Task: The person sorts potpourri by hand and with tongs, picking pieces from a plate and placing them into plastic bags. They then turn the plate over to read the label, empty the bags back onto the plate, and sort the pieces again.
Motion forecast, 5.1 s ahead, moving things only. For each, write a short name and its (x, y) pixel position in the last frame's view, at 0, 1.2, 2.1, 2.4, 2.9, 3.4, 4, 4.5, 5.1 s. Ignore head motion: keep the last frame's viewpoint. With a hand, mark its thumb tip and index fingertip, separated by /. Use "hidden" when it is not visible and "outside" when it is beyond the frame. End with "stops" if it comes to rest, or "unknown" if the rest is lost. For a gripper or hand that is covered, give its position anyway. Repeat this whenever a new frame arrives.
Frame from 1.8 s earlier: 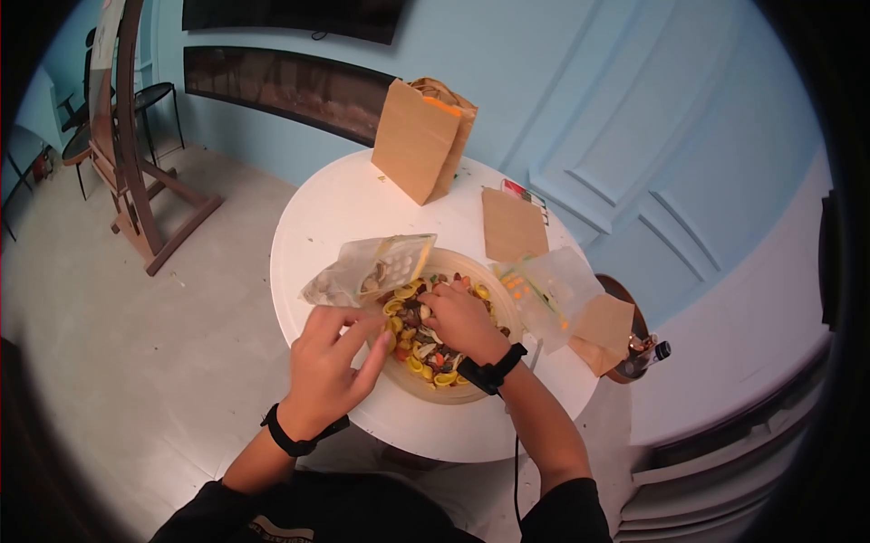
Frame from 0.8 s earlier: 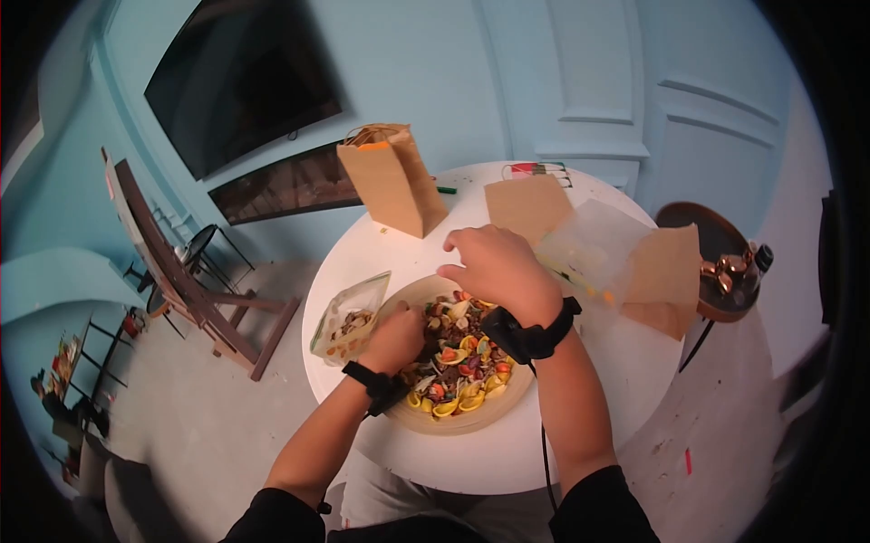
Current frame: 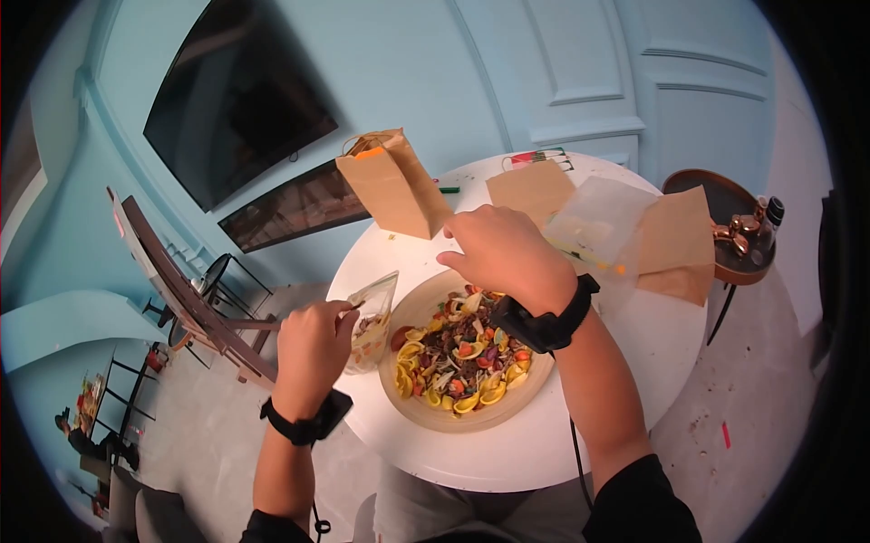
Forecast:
left hand: (354, 318)/(352, 308) (422, 332)/(419, 322) (440, 355)/(439, 330) (448, 346)/(444, 327) (447, 316)/(454, 310) (437, 305)/(459, 305) (441, 330)/(446, 310) (434, 349)/(435, 332) (430, 354)/(433, 343)

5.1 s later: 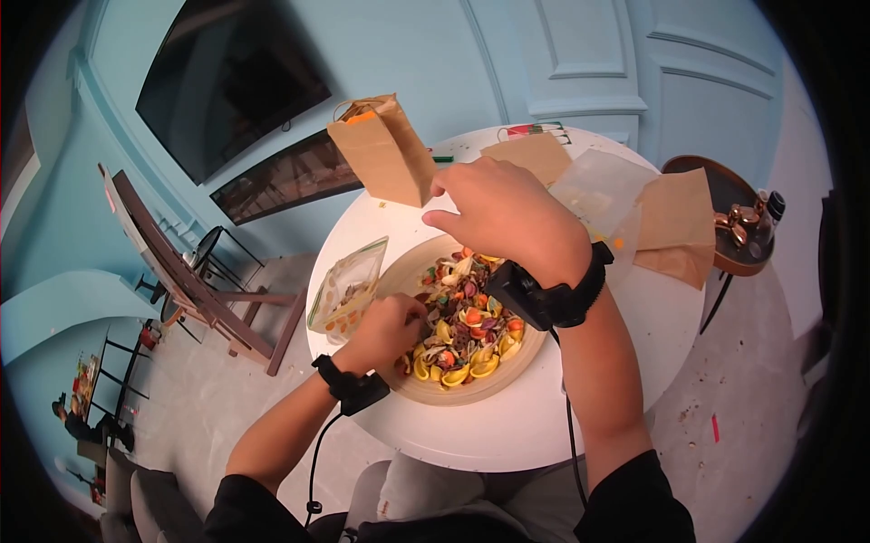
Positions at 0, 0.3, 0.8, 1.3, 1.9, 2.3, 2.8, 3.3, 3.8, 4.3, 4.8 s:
thin pale potpourri sliver: hidden hidden hidden (409, 284) (343, 271) hidden hidden hidden hidden hidden hidden
left hand: (417, 323)/(421, 312) (422, 314)/(429, 297) (428, 318)/(432, 308) (420, 291)/(424, 281) (346, 279)/(346, 265) (422, 339)/(426, 319) (433, 327)/(427, 327) (344, 279)/(349, 257) (458, 352)/(459, 320) (437, 304)/(441, 271) (434, 320)/(448, 294)
right hand: (438, 217)/(458, 208) (437, 218)/(454, 206) (437, 221)/(455, 211) (450, 224)/(454, 214) (446, 238)/(446, 206) (441, 236)/(455, 217) (442, 228)/(461, 214) stops

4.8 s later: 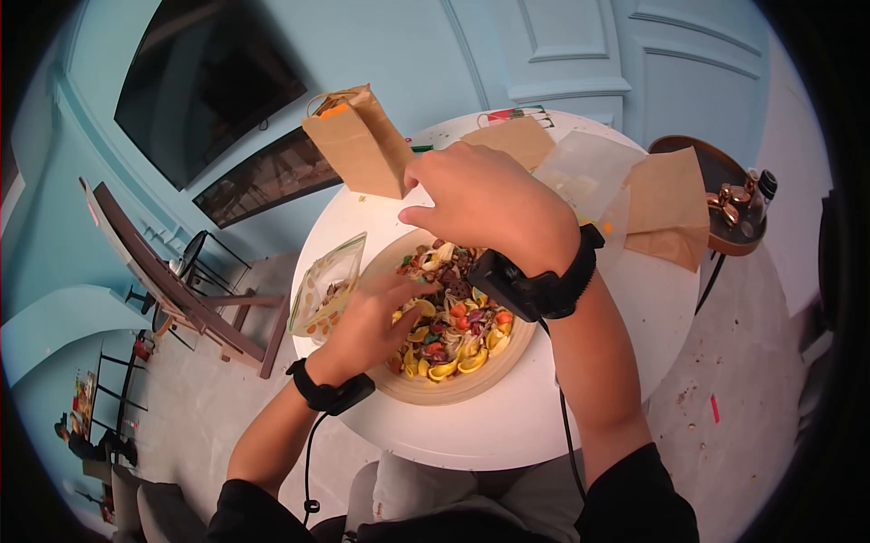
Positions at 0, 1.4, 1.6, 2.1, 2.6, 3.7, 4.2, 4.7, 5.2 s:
yellow dried citrus slice: hidden (429, 303) (441, 308) (428, 267) (417, 253) hidden hidden hidden hidden
left hand: (416, 317)/(430, 289) (427, 313)/(433, 282) (431, 317)/(438, 289) (417, 277)/(424, 254) (407, 261)/(410, 235) (313, 263)/(312, 248) (402, 327)/(396, 319) (395, 342)/(382, 341) (326, 283)/(325, 275)
right hand: (416, 217)/(436, 203) (416, 215)/(436, 201) (417, 217)/(435, 201) (433, 235)/(428, 234) (425, 243)/(428, 229) (414, 241)/(420, 207) (419, 233)/(424, 200) (420, 226)/(435, 203) (421, 222)/(439, 203)

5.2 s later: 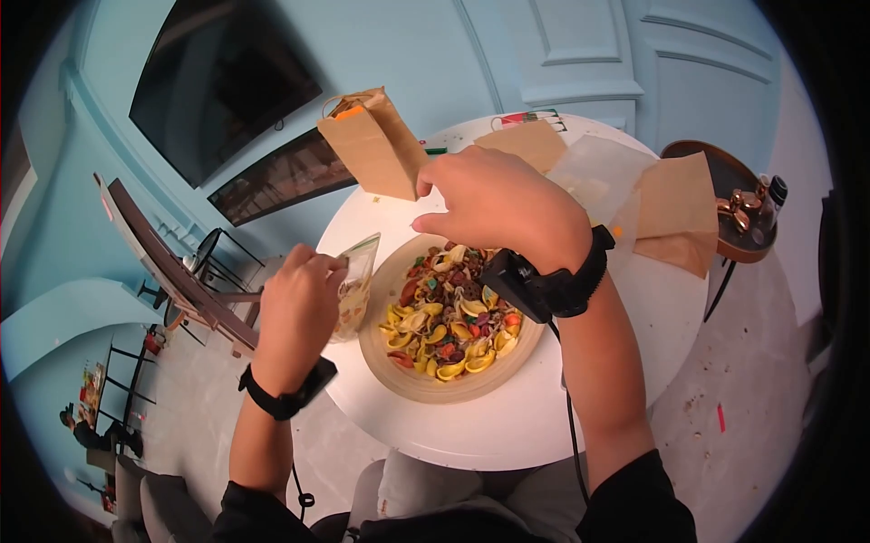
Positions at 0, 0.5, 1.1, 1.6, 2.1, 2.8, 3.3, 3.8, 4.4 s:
small cream potpourri piece: hidden hidden hidden (425, 294) (401, 270) hidden hidden hidden hidden
left hand: (338, 281)/(338, 274) (412, 330)/(409, 321) (426, 326)/(424, 308) (426, 303)/(437, 299) (403, 284)/(412, 261) (404, 326)/(401, 289) (378, 385)/(378, 375) (375, 383)/(375, 388) (383, 389)/(383, 380)
right hand: (432, 224)/(450, 205) (430, 222)/(450, 204) (428, 224)/(444, 200) (429, 225)/(444, 204) (402, 267)/(406, 251) (370, 262)/(374, 252) (423, 287)/(437, 278) (470, 319)/(472, 286) (429, 292)/(435, 274)

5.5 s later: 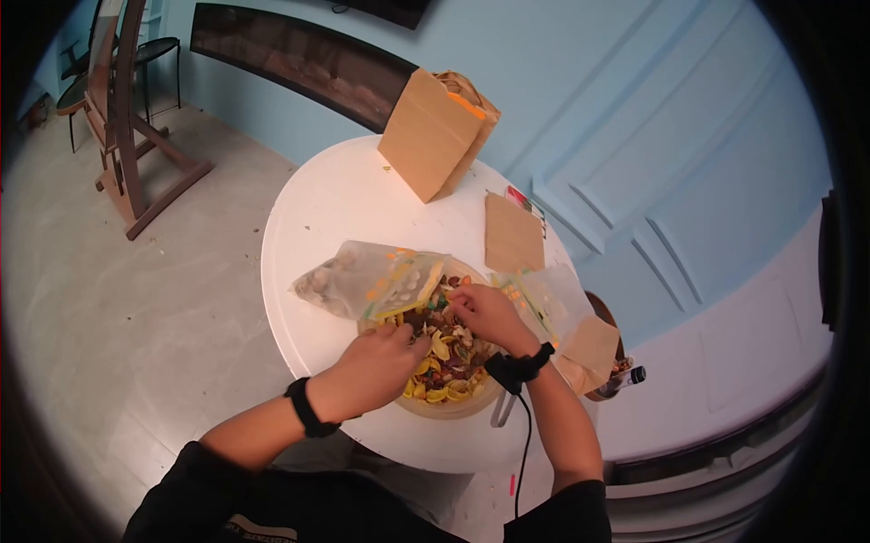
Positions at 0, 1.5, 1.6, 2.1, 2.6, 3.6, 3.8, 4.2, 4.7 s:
left hand: (400, 367)/(414, 351) (417, 346)/(412, 325) (415, 354)/(410, 331) (408, 376)/(409, 364) (411, 388)/(411, 371) stops
right hand: (455, 313)/(458, 304) (436, 323)/(436, 316) (438, 295)/(436, 291) (476, 333)/(479, 329) (428, 327)/(436, 324) (446, 338)/(458, 320) (443, 333)/(447, 309) (475, 317)/(477, 304) (458, 338)/(465, 328)

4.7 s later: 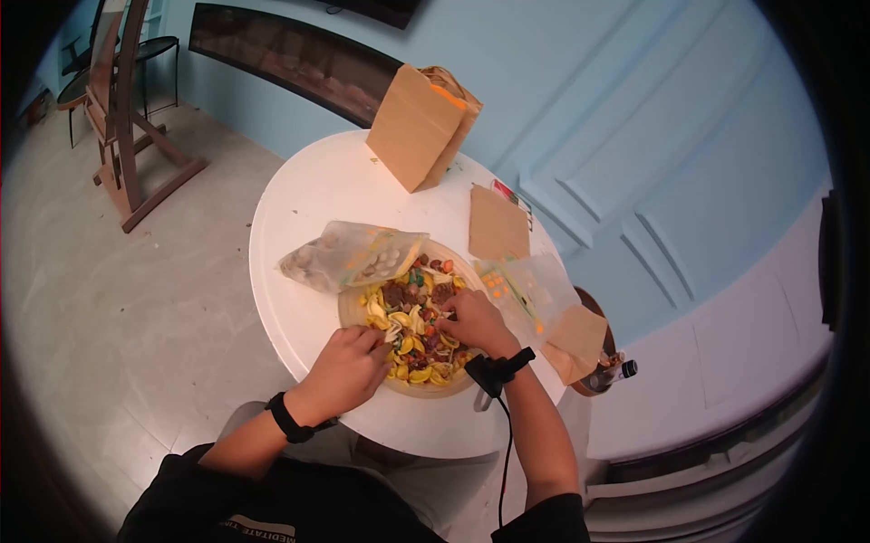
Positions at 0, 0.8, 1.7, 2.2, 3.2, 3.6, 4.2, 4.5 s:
right hand: (440, 319)/(447, 310) (441, 324)/(443, 320) (437, 322)/(439, 321) (437, 271)/(433, 268) (444, 312)/(441, 300) (483, 285)/(478, 275) (457, 300)/(462, 291) (442, 264)/(442, 260)

